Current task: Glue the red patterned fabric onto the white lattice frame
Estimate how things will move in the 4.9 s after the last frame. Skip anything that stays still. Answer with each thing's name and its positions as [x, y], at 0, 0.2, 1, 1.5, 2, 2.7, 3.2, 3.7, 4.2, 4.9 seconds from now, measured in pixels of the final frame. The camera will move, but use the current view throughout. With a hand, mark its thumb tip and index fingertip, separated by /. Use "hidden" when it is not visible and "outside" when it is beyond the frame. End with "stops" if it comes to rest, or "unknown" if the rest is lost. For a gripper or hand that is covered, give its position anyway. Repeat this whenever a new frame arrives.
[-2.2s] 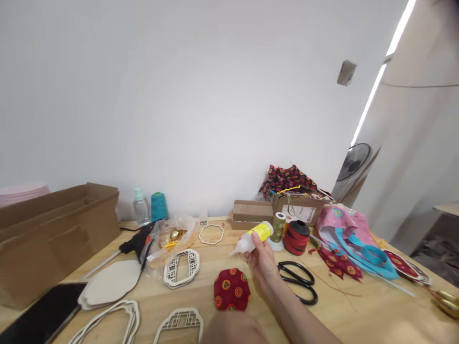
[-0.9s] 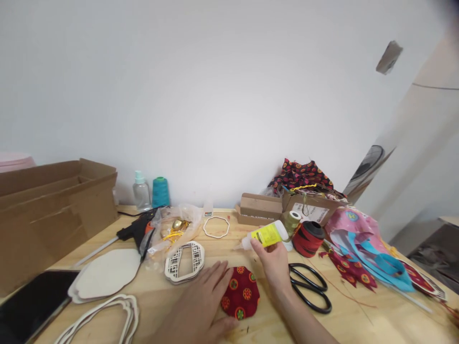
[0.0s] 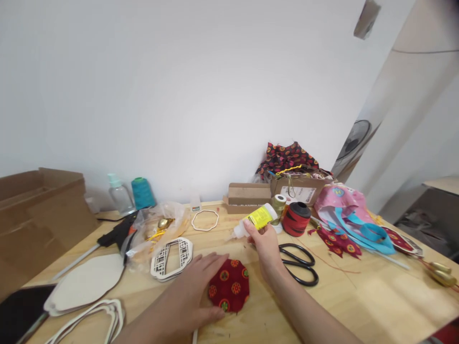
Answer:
glue bottle with yellow label: [256, 221] [257, 220] [242, 230] [238, 233] [233, 236] stops
left hand: [217, 313]/[226, 258] [219, 311]/[228, 259] [222, 313]/[234, 275] [220, 318]/[233, 277] stops
right hand: [245, 219]/[251, 221] [246, 218]/[251, 221] [227, 240]/[235, 233] [222, 247]/[229, 241] [217, 251]/[228, 249] [220, 247]/[230, 244] stops

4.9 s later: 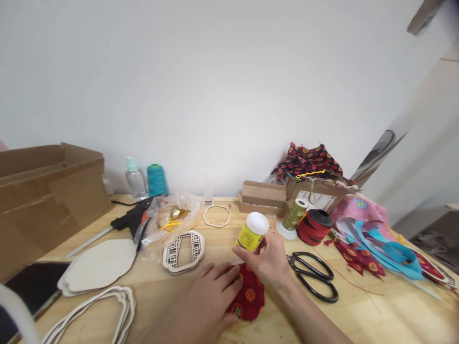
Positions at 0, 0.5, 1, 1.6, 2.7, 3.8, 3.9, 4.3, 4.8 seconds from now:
glue bottle with yellow label: [252, 234] [255, 231] [256, 231] [271, 223] [277, 221] [281, 220] [282, 218] [285, 218] [288, 216]
left hand: [234, 319]/[247, 281] [235, 320]/[247, 281] [236, 319]/[247, 280] [243, 309]/[252, 281] [244, 294]/[243, 254] [253, 291]/[250, 254] [251, 277]/[249, 252] [252, 271]/[254, 260] [252, 273]/[255, 262]
right hand: [236, 245]/[247, 244] [239, 243]/[249, 242] [240, 242]/[251, 239] [254, 229]/[263, 228] [263, 221]/[269, 222] [273, 215]/[273, 220] [274, 214]/[274, 219] [275, 214]/[277, 218] [276, 212]/[279, 214]

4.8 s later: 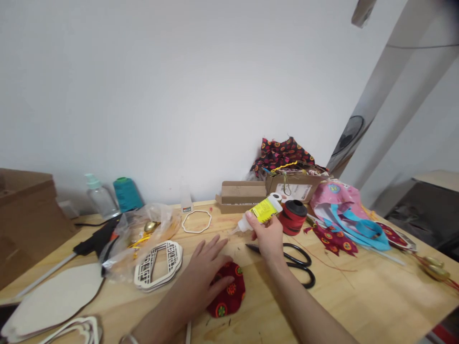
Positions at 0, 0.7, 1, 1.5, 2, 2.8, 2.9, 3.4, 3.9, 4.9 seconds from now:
glue bottle with yellow label: [260, 213] [247, 219] [248, 219] [245, 222] [239, 226] [238, 229] [239, 229] [238, 229] [239, 228] [253, 217]
left hand: [230, 276]/[235, 264] [227, 278]/[232, 252] [228, 277]/[235, 260] [227, 279]/[235, 266] [228, 279]/[238, 265] [228, 279]/[238, 267] [228, 279]/[238, 267] [229, 279]/[238, 268] [227, 280]/[237, 267] [229, 287]/[236, 260]
right hand: [248, 211]/[254, 212] [233, 228]/[244, 225] [234, 226]/[244, 223] [231, 229]/[242, 225] [226, 237]/[239, 232] [226, 240]/[238, 237] [226, 240]/[238, 237] [226, 240]/[238, 236] [226, 240]/[240, 236] [237, 224]/[248, 222]

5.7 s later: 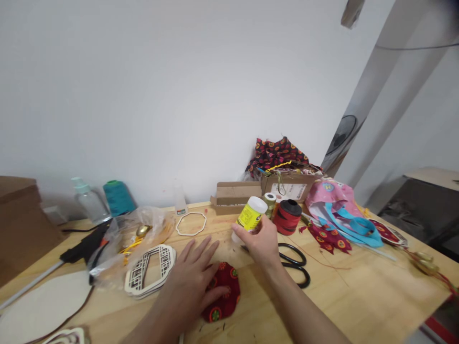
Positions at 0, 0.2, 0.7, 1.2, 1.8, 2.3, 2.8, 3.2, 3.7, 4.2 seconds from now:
glue bottle with yellow label: [250, 217] [250, 216] [250, 217] [251, 217] [245, 221] [222, 254] [200, 239] stops
left hand: [223, 289]/[221, 267] [222, 288]/[228, 262] [223, 285]/[235, 266] [224, 287]/[218, 261] [220, 300]/[227, 260] [214, 272]/[216, 237] [205, 251]/[199, 234] [190, 246]/[185, 223] outside/[213, 294] outside/[213, 293]
right hand: [234, 224]/[245, 221] [235, 223]/[244, 220] [234, 222]/[245, 221] [235, 221]/[245, 219] [245, 209]/[254, 202] [226, 225]/[217, 260] [222, 228]/[212, 230] [214, 267]/[228, 262] [224, 238]/[219, 243] [213, 307]/[214, 266]

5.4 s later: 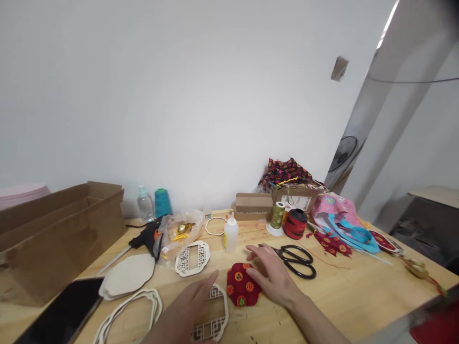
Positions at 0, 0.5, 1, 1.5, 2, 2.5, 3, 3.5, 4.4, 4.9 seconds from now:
glue bottle with yellow label: [231, 234] [231, 234] [231, 234] [231, 234] [231, 234] [229, 236] [253, 214] [279, 209] [273, 215] [273, 224]
white lattice frame: [210, 313] [228, 261] [242, 259] [220, 255] [213, 253] [173, 244] [208, 231] [231, 238] [228, 237] [236, 238]
left hand: outside/[214, 276] [209, 241]/[239, 249] [223, 258]/[222, 242] [231, 269]/[207, 235] [230, 268]/[209, 235] [172, 243]/[201, 233] [187, 241]/[216, 220] [206, 249]/[224, 229] [212, 237]/[225, 226] [221, 237]/[236, 231]
right hand: [249, 270]/[246, 250] [256, 261]/[251, 252] [252, 261]/[260, 277] [234, 250]/[239, 270] [233, 250]/[236, 272] [229, 244]/[229, 230] [258, 217]/[258, 211] [290, 203]/[283, 201] [268, 215]/[269, 216] [261, 227]/[265, 215]

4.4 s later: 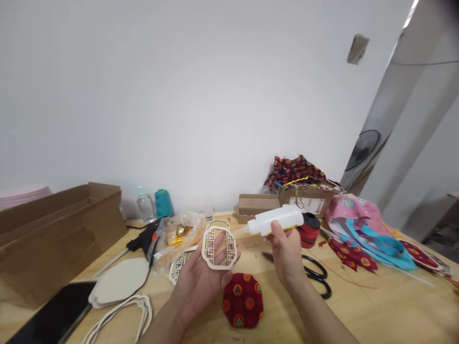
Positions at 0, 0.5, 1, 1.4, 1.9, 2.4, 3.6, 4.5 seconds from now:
glue bottle with yellow label: [275, 222] [274, 233] [271, 227] stops
white lattice frame: [219, 247] [230, 252] [233, 255] stops
left hand: [206, 244]/[223, 231] [217, 244]/[235, 237] [221, 246]/[241, 242] [221, 246]/[239, 241] stops
right hand: [270, 221]/[271, 222] [261, 235]/[266, 220] [261, 228]/[265, 217] [263, 227]/[269, 216] [263, 228]/[269, 216] [262, 228]/[268, 218] [263, 226]/[269, 217] [260, 230]/[266, 227]

